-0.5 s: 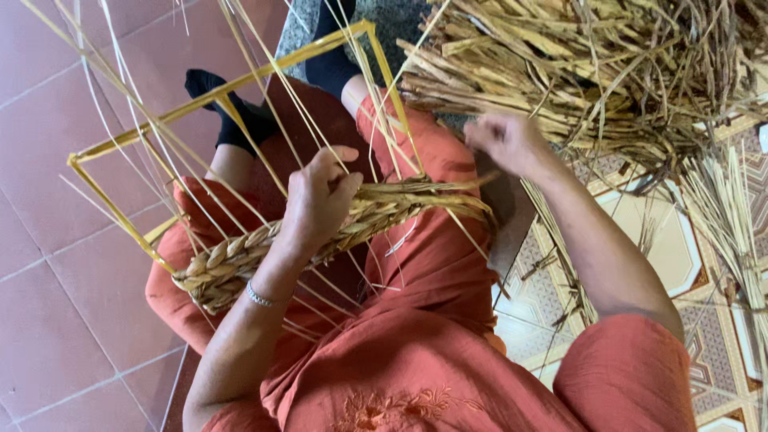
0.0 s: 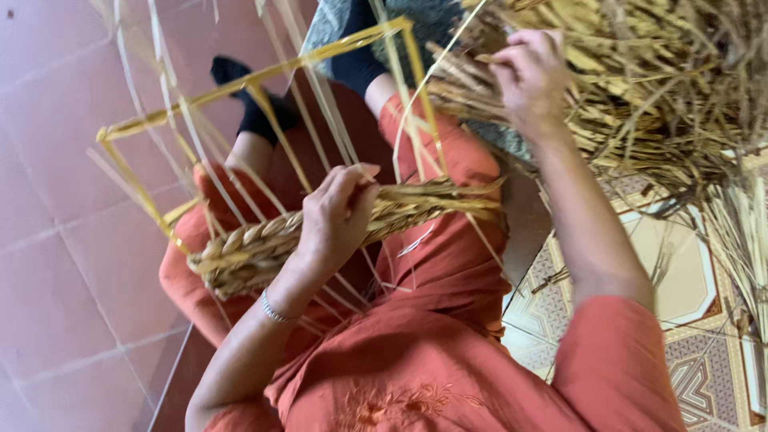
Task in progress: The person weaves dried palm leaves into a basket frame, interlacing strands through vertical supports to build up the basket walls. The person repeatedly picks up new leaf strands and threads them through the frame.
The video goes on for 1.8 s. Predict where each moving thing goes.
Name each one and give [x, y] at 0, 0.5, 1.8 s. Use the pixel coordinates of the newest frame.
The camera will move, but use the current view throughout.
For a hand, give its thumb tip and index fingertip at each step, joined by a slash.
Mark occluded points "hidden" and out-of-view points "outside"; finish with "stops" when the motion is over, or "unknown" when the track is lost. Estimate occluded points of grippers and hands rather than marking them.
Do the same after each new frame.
left hand: [372, 186]/[371, 171] [376, 207]/[370, 202] [383, 169]/[393, 158]
right hand: [487, 51]/[492, 47] [399, 193]/[409, 186] [437, 207]/[431, 194]

